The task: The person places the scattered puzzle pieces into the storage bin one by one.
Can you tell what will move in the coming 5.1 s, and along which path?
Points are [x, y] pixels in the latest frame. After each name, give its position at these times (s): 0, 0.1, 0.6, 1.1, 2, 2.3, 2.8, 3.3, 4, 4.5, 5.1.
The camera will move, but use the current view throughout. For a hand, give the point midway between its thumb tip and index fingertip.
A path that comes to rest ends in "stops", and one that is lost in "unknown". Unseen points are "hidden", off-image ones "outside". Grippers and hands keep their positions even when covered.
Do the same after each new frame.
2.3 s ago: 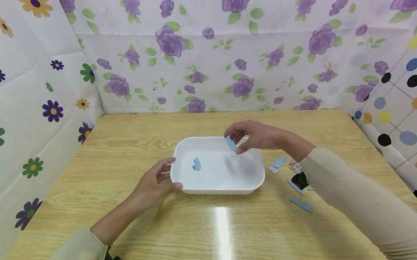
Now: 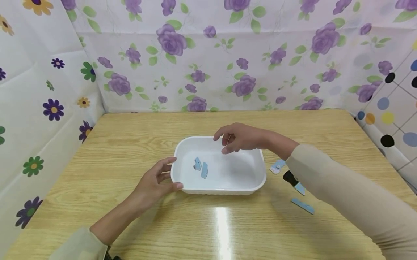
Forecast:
right hand: [215, 147] [219, 145] [227, 143] [241, 139] [278, 141] [289, 151] [303, 162] [309, 169] [305, 177] [303, 179] [302, 182]

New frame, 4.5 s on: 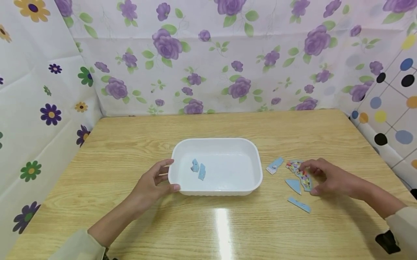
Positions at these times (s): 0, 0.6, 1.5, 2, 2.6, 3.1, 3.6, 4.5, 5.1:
multicolored patterned puzzle piece: [304, 180] [304, 182] [303, 182] [305, 180] [308, 176] [304, 167] [301, 162] [291, 151] [280, 148]
right hand: [299, 178] [297, 181] [297, 181] [299, 178] [301, 176] [298, 166] [296, 161] [285, 152] [275, 150]

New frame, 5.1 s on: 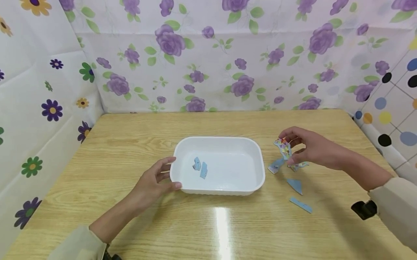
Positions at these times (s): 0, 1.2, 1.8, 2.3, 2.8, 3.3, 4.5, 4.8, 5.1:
multicolored patterned puzzle piece: [284, 148] [250, 148] [231, 151] [217, 160] [215, 169] stops
right hand: [278, 150] [245, 149] [227, 154] [215, 160] [215, 154] [228, 154] [268, 144] [279, 147] [289, 151]

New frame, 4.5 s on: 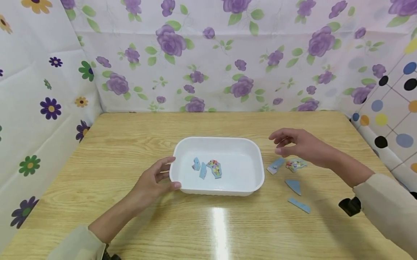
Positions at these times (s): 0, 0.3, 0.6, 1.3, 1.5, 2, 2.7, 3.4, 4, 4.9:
multicolored patterned puzzle piece: [296, 165] [296, 165] [296, 165] [296, 165] [296, 165] [296, 165] [297, 166] [297, 164] [302, 157] [293, 143]
right hand: [267, 144] [278, 147] [288, 152] [295, 161] [294, 162] [293, 162] [293, 163] [294, 161] [298, 154] [290, 141]

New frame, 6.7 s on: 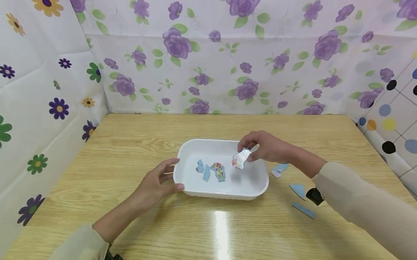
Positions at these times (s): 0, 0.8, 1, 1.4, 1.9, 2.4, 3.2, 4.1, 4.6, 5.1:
multicolored patterned puzzle piece: [240, 158] [236, 174] stops
blue and white puzzle piece: [280, 170] [280, 170] [280, 170] [280, 170] [280, 170] [280, 170] [279, 170] [279, 167] [284, 156] [280, 150]
right hand: [240, 156] [234, 152] [238, 150] [252, 148] [265, 148] [277, 159] [273, 168] [271, 165] [278, 154] [273, 148]

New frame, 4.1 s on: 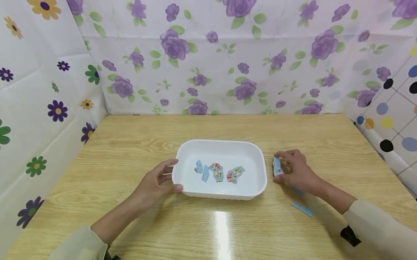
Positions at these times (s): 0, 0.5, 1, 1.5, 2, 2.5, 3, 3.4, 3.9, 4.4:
blue and white puzzle piece: [278, 166] [282, 155] [277, 149] [261, 151] [254, 165] [247, 176] stops
right hand: [270, 165] [276, 154] [271, 148] [256, 151] [247, 163] [248, 159] [257, 154] [269, 158] [282, 166] [291, 184]

